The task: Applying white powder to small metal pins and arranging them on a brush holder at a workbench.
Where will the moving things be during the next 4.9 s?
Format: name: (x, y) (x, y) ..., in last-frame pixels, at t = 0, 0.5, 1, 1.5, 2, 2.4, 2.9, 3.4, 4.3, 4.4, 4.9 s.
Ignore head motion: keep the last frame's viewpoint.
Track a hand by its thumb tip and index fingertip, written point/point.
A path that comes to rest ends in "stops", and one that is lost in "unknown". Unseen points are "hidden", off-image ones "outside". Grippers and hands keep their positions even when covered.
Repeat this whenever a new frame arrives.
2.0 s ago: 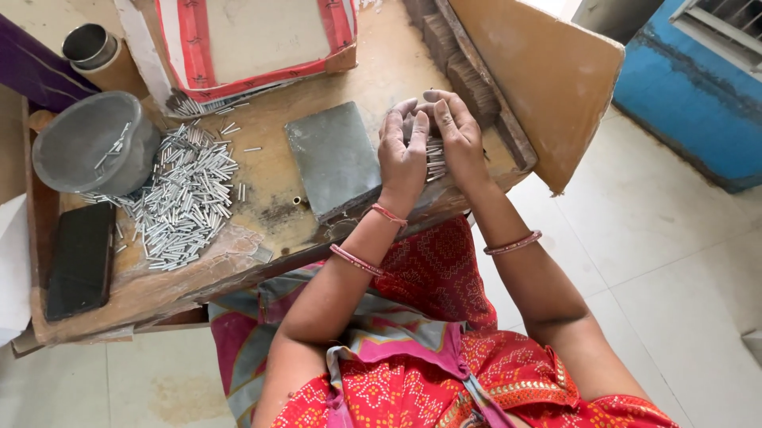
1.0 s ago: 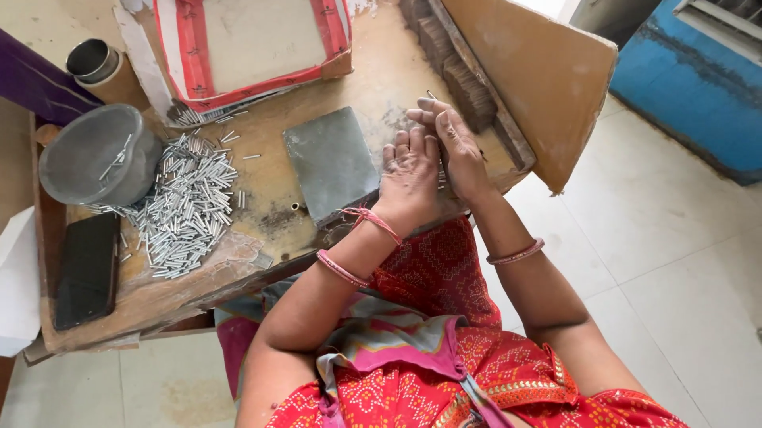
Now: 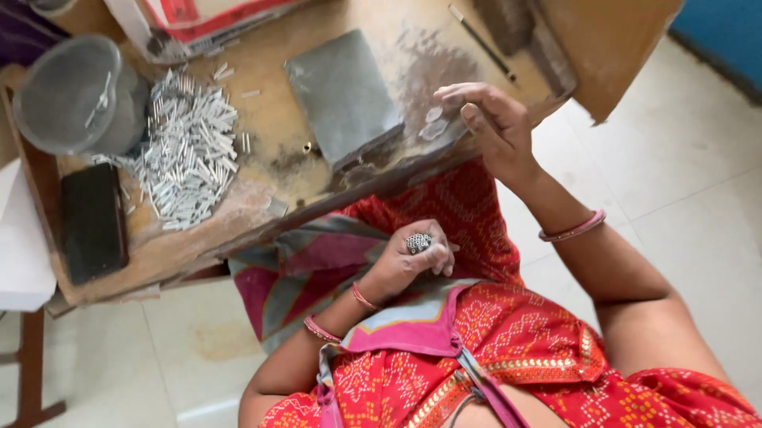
bundle of small metal pins: (418, 244) (391, 269) (394, 270) (396, 254) (294, 84) (293, 79) (367, 251) (334, 255) (364, 160) stops
left hand: (441, 247)/(434, 247) (423, 282)/(433, 253) (415, 294)/(428, 261) (414, 266)/(416, 253) (274, 83)/(275, 83) (282, 88)/(280, 82) (389, 246)/(387, 240) (352, 246)/(354, 250) (345, 139)/(347, 115) (362, 146)/(354, 124) (407, 146)/(403, 108)
right hand: (467, 110)/(448, 100) (428, 300)/(381, 253) (426, 302)/(375, 261) (405, 226)/(392, 201) (415, 113)/(414, 111) (418, 121)/(415, 118) (425, 125)/(421, 123) (423, 114)/(418, 117) (257, 156)/(216, 74) (259, 166)/(221, 82) (285, 199)/(248, 124)

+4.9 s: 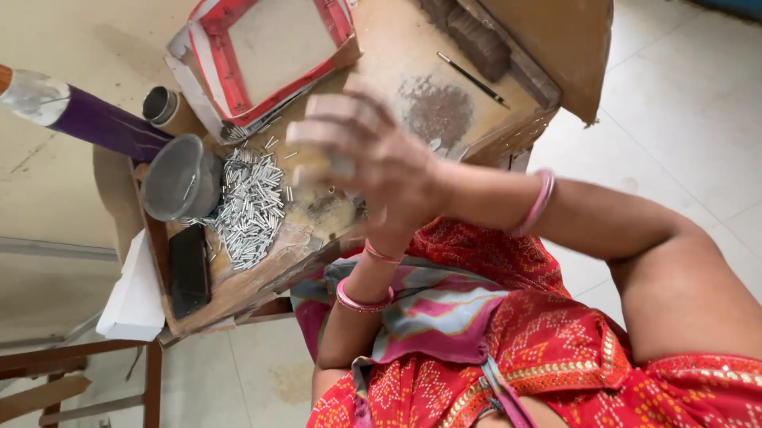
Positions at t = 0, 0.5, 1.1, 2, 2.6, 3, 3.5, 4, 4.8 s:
bundle of small metal pins: (409, 190) (412, 187) hidden hidden (339, 125) (324, 119) (326, 129) (251, 94) (211, 124)
left hand: (435, 172)/(426, 141) (423, 179)/(416, 157) (427, 178)/(425, 157) (431, 173)/(425, 174) (368, 119)/(356, 122) (353, 108)/(351, 98) (356, 131)/(349, 98) (280, 89)/(269, 90) (251, 124)/(234, 114)
right hand: (335, 230)/(301, 177) (340, 207)/(313, 155) (351, 243)/(312, 198) (357, 194)/(341, 171) (427, 133)/(426, 124) (425, 128)/(424, 124) (328, 115)/(330, 101) (223, 55)/(235, 49) (202, 98)/(199, 86)

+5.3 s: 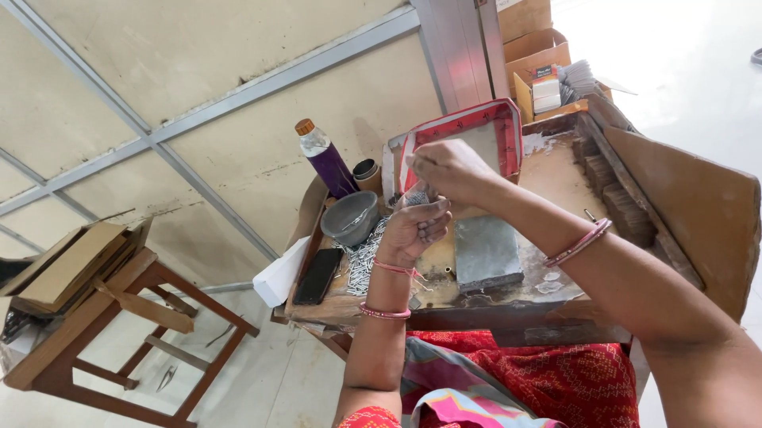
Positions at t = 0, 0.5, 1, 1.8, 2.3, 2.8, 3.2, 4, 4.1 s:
bundle of small metal pins: (418, 196) (419, 207) (413, 209) (420, 233) (416, 243) (415, 240) (421, 238) hidden hidden
red-edged cardboard tray: (467, 143) (467, 143) (467, 143) (467, 143) (467, 143) (467, 143) (476, 148) (517, 100) (518, 101)
left hand: (441, 206)/(434, 203) (442, 219)/(436, 211) (448, 220)/(443, 211) (449, 245)/(445, 212) (443, 252)/(431, 218) (443, 240)/(426, 234) (442, 232)/(426, 233) (509, 176)/(510, 173) (509, 177)/(510, 174)
right hand: (412, 170)/(424, 172) (403, 184)/(417, 182) (410, 194)/(414, 192) (418, 209)/(422, 209) (407, 234)/(406, 224) (434, 198)/(448, 201) (540, 149)/(539, 155) (589, 125)/(581, 130) (589, 125)/(582, 131)

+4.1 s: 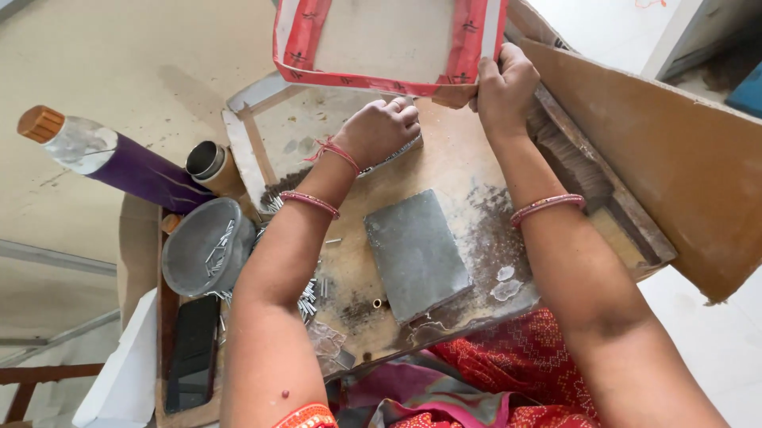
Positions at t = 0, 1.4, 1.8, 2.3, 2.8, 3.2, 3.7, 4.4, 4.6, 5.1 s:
red-edged cardboard tray: (388, 24) (375, 29) (341, 112) (337, 150) stops
stack of thin dark brown strips: (583, 181) (583, 181) (583, 181) (583, 181) (583, 181) (580, 202) (584, 205) (587, 209) (591, 222) (596, 241)
left hand: (400, 134)/(401, 130) (378, 141)/(380, 122) (313, 328)/(328, 309) (332, 405)/(334, 391) (465, 314)/(480, 307) (547, 154)/(576, 169) (577, 147)/(589, 179) (581, 149)/(570, 176) (582, 149)/(570, 174) (586, 154)/(571, 180)
right hand: (487, 54)/(478, 63) (481, 48)/(474, 54) (424, 92)/(429, 98) (454, 192)/(451, 190) (609, 233)/(588, 178) (608, 228)/(572, 158) (604, 217)/(573, 164) (602, 220)/(572, 187) (607, 242)/(581, 214) (620, 267)/(585, 211)

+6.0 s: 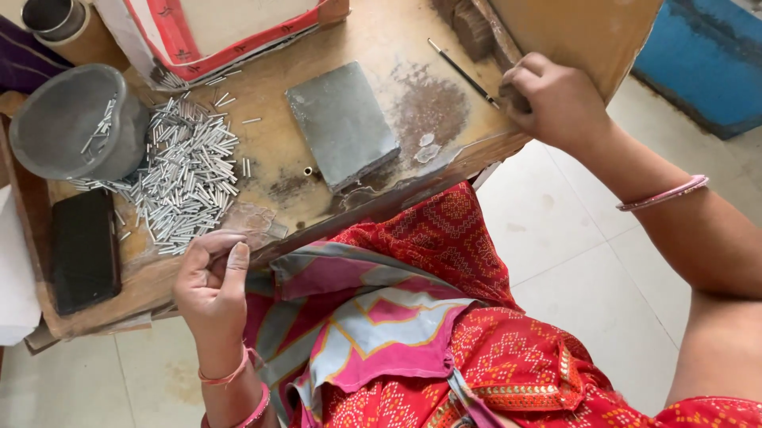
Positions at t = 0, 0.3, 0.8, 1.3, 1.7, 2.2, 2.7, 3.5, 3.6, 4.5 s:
grey rectangular block: (342, 124) (342, 124) (344, 135) (348, 136) (325, 132) stops
small brass tube: (310, 171) (310, 171) (310, 171) (310, 171) (315, 143) (332, 143) stops
stack of thin dark brown strips: (517, 95) (539, 79) (507, 103) (493, 123) (498, 139) (383, 111) (299, 136) (294, 139) (290, 148) (291, 139)
left hand: (247, 244)/(242, 238) (344, 189)/(294, 128) (352, 197)/(310, 116) (345, 184)/(307, 139) (327, 144)/(316, 139) (268, 153)/(266, 135) (269, 123)/(281, 111) (209, 166)/(194, 163) (207, 172)/(195, 171) (203, 185)/(195, 184)
right hand: (510, 105)/(508, 82) (531, 85)/(530, 66) (496, 105)/(496, 85) (481, 129)/(476, 105) (487, 142)/(485, 126) (377, 125)/(362, 102) (315, 146)/(307, 122) (298, 145)/(316, 131) (282, 156)/(311, 135) (304, 142)/(278, 155)

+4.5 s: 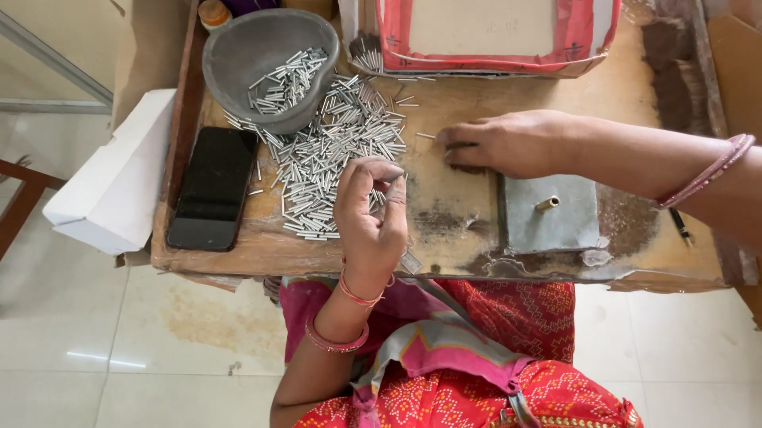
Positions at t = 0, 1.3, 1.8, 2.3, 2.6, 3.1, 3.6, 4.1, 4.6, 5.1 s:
stack of thin dark brown strips: (467, 157) (484, 174) (470, 193) (473, 181) (474, 170) (477, 160) (493, 191) stops
left hand: (398, 180)/(395, 176) (469, 118)/(489, 119) (476, 207)/(478, 182) (459, 171)/(454, 161) (470, 99)/(473, 86) (459, 103)/(480, 93) (460, 154)/(457, 138) (460, 160)/(464, 148) (454, 164)/(460, 149) (447, 146)/(456, 128)
right hand: (478, 165)/(442, 164) (483, 213)/(477, 179) (487, 202)/(493, 188) (470, 152)/(471, 141) (481, 156)/(481, 142) (481, 175)/(479, 171) (620, 46)/(621, 37) outside outside outside

